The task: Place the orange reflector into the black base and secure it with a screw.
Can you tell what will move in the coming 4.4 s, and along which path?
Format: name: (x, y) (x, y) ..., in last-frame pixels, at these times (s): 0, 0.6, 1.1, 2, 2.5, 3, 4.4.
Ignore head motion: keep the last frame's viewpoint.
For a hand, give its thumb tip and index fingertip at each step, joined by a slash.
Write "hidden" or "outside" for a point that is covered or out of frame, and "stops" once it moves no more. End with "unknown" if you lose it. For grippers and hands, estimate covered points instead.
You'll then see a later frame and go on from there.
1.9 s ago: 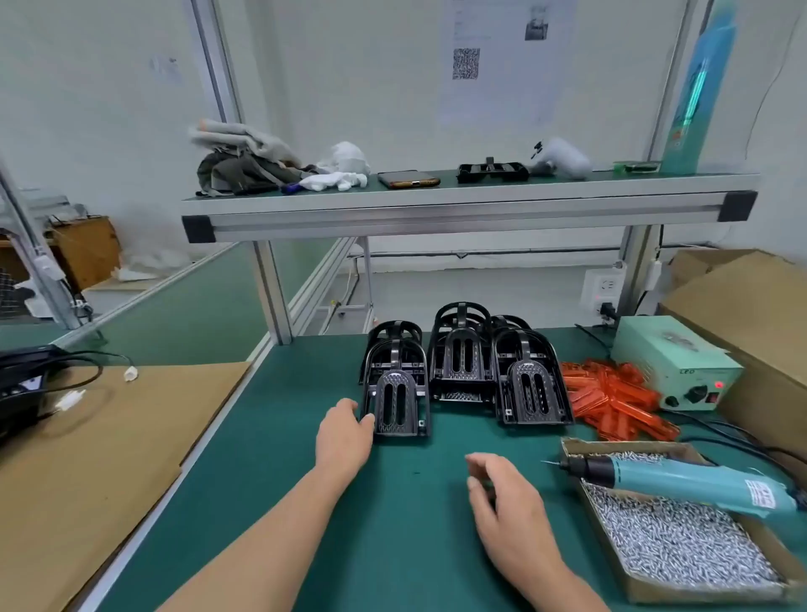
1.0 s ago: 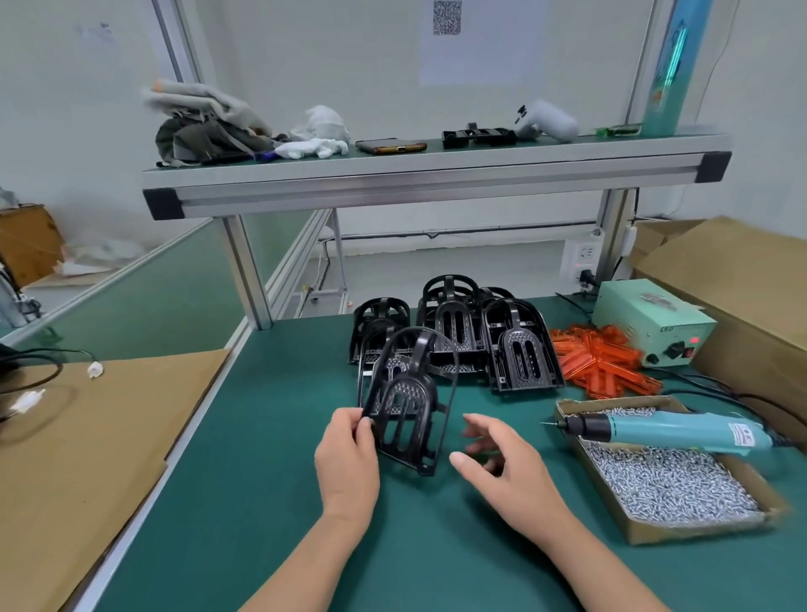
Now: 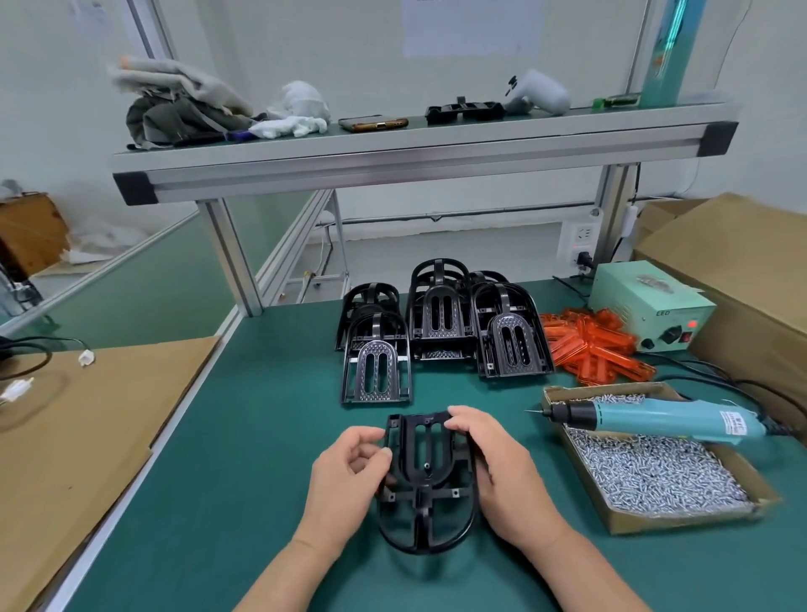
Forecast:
black plastic base: (427, 482) (433, 492) (451, 496) (437, 496) (475, 505) (465, 500) (464, 526)
orange reflector: hidden hidden hidden (577, 338) (497, 359) (457, 412) (434, 463)
left hand: (384, 454)/(386, 439) (393, 460)/(401, 436) (418, 469)/(427, 438) (396, 477)/(435, 455) (440, 517)/(431, 470) (461, 515)/(411, 476) (446, 543)/(401, 452)
right hand: (467, 449)/(446, 427) (492, 454)/(457, 423) (573, 344)/(556, 319) (575, 351)/(596, 328) (494, 374)/(486, 356) (461, 421)/(450, 417) (451, 476)/(431, 422)

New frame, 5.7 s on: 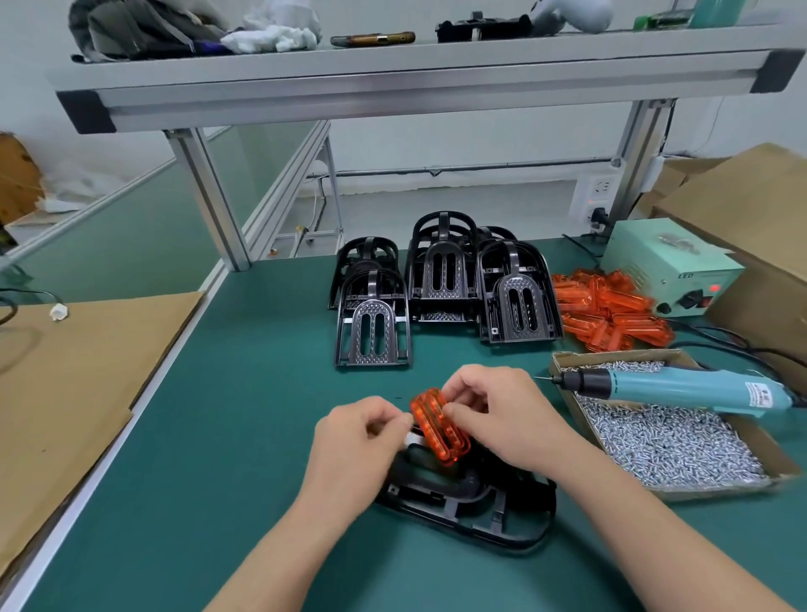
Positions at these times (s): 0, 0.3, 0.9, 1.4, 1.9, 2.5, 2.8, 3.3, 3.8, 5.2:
black plastic base: (469, 496) (469, 496) (464, 501) (464, 500) (468, 501) (480, 466) stops
orange reflector: (439, 427) (433, 461) (427, 463) (435, 464) (439, 467) (448, 464) stops
teal electric screwdriver: (671, 387) (671, 387) (671, 387) (671, 387) (671, 387) (671, 387) (671, 387) (671, 387) (671, 387) (597, 331)
left hand: (407, 419)/(410, 434) (391, 448)/(408, 424) (400, 454)/(416, 434) (410, 452)/(422, 443) (415, 454)/(422, 454) (427, 457)/(425, 461) (425, 441)/(417, 443) (459, 416)/(472, 404) (419, 408)/(428, 397) (421, 422)/(420, 407)
right hand: (449, 408)/(443, 406) (428, 431)/(416, 429) (432, 433)/(435, 438) (430, 434)/(443, 436) (434, 435)/(448, 437) (610, 422)/(594, 420) (590, 411)/(597, 418) (485, 403)/(489, 405) (569, 380)/(573, 376) (568, 287)/(569, 289)

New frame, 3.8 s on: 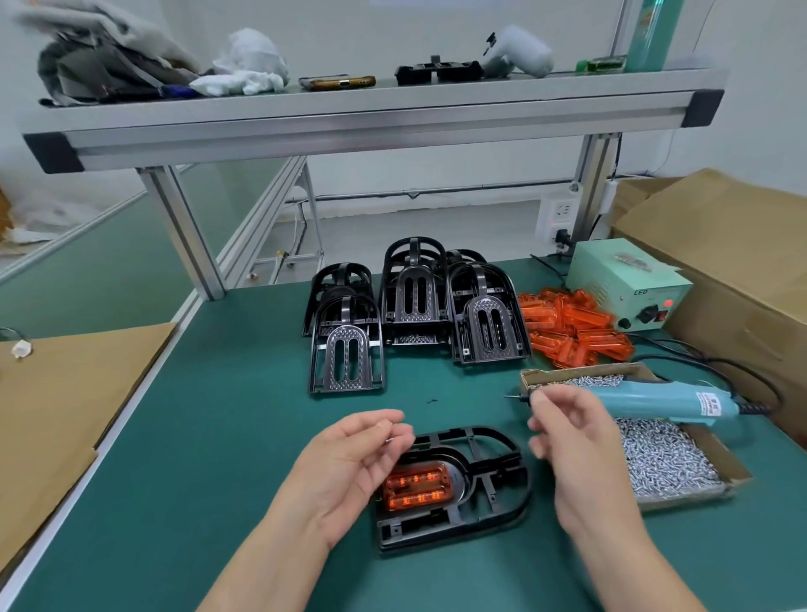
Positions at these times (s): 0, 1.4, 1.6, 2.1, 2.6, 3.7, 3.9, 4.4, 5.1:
teal electric screwdriver: (637, 401) (550, 350) (533, 348) (525, 326) (520, 323) (513, 333) (510, 340) (501, 346) (495, 348)
small silver screw: (391, 439) (390, 437) (399, 445) (406, 448) (408, 446) (438, 473) (443, 478) hidden hidden
left hand: (391, 432)/(400, 420) (390, 447)/(391, 431) (401, 459)/(399, 443) (412, 461)/(406, 447) (417, 461)/(407, 447) (435, 507)/(430, 475) (435, 503)/(431, 479) stops
right hand: (534, 397)/(537, 393) (523, 310)/(527, 310) (493, 311)/(506, 321) (476, 291)/(491, 307) (470, 289)/(484, 307) (455, 326)/(470, 338) (454, 333)/(464, 344) (446, 340)/(457, 355) (439, 345)/(455, 364)

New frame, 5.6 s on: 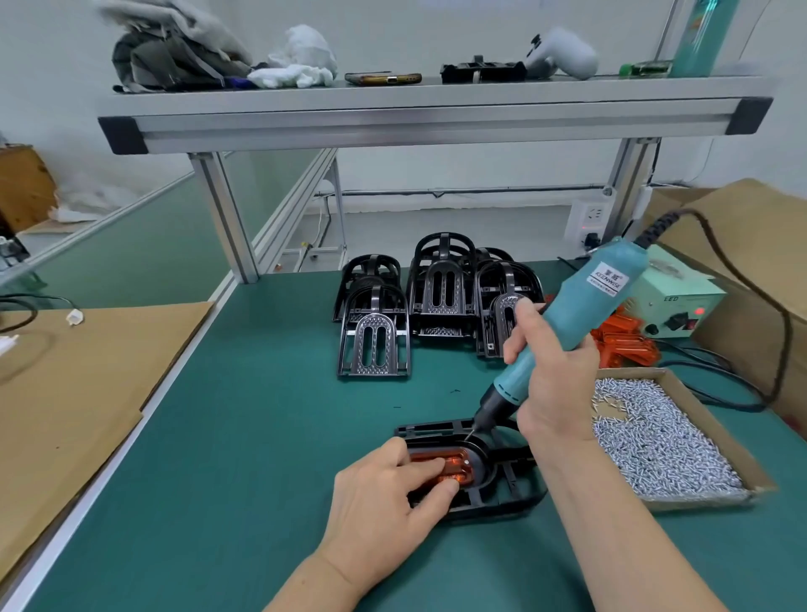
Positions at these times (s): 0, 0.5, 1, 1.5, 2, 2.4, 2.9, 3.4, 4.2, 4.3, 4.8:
teal electric screwdriver: (564, 326) (550, 374) (549, 372) (541, 367) (527, 364) (517, 357) (495, 348) (488, 354) (505, 355) (513, 353) (544, 353)
small silver screw: hidden hidden hidden (359, 444) (377, 441) (392, 438) (386, 433) (380, 433) (395, 430) (403, 430) (430, 437)
left hand: (457, 481)/(456, 461) (452, 485)/(446, 455) (357, 456)/(382, 438) (349, 455)/(375, 424) (368, 454)/(388, 445) (386, 442)/(398, 425) (375, 444)/(381, 436) (371, 442)/(375, 435) (390, 440)/(397, 430) (397, 440)/(407, 423) (424, 450)/(438, 398)
right hand: (517, 300)/(531, 313) (551, 328)/(537, 346) (548, 331)/(535, 345) (541, 323)/(528, 338) (524, 319)/(514, 335) (502, 312)/(503, 327) (470, 313)/(482, 330) (465, 318)/(477, 335) (485, 316)/(493, 331) (490, 315)/(500, 331) (517, 319)/(528, 337)

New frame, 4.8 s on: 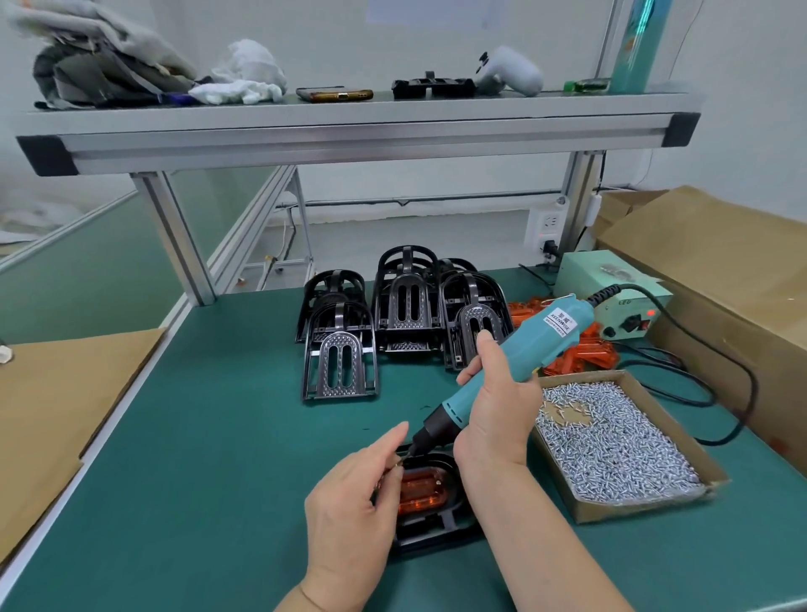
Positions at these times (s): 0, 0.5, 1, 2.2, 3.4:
black plastic base: (441, 498) (429, 496) (426, 499) (428, 498) (414, 473)
orange reflector: (420, 492) (420, 492) (420, 492) (420, 492) (387, 477)
teal electric screwdriver: (508, 366) (494, 349) (452, 355) (443, 369) (584, 389)
left hand: (395, 473)/(406, 420) (417, 547)/(347, 405) (413, 564)/(344, 411) (414, 561)/(352, 408) (387, 528)/(338, 410)
right hand: (480, 334)/(492, 351) (453, 326)/(466, 340) (404, 348)/(413, 362) (396, 361)/(404, 380) (563, 371)/(595, 379)

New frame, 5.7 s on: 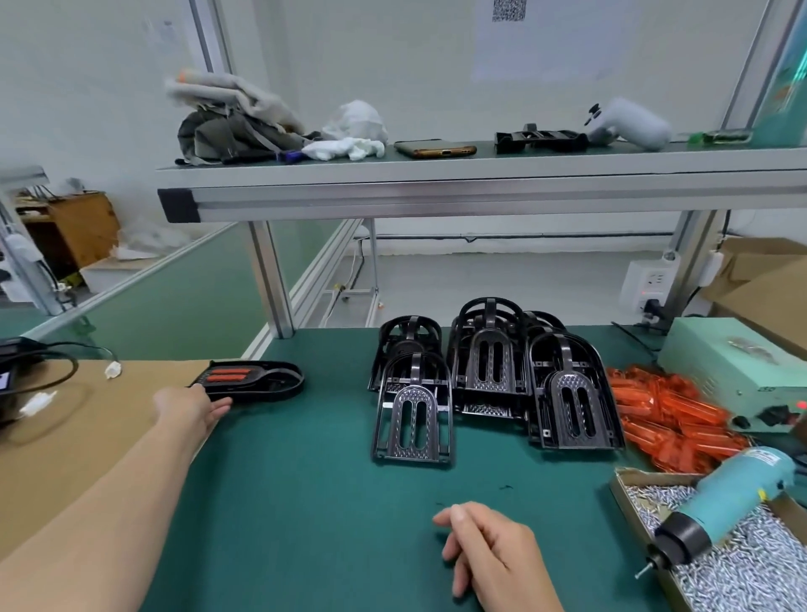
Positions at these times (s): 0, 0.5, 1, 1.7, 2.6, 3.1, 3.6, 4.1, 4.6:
black plastic base: (250, 380) (247, 375) (245, 360) (249, 354) stops
orange reflector: (228, 375) (228, 370) (228, 356) (233, 350) stops
black plastic base: (414, 409) (414, 409) (414, 409) (414, 409) (413, 410) (444, 442) (415, 470) (421, 477) (425, 474)
left hand: (171, 379)/(198, 417) (214, 390)/(212, 380) (273, 384)/(270, 369) (305, 380)/(281, 356) (369, 427)/(372, 437) (401, 471)/(405, 479) (320, 452)/(373, 465) (355, 477)/(372, 468) (370, 503)/(364, 450)
right hand: (455, 509)/(433, 532) (451, 517)/(433, 538) (448, 518)/(430, 537) (448, 517)/(432, 536) (454, 513)/(438, 530) (461, 497)/(464, 474) (468, 513)/(456, 483) (480, 528)/(458, 484) (463, 497)/(523, 445)

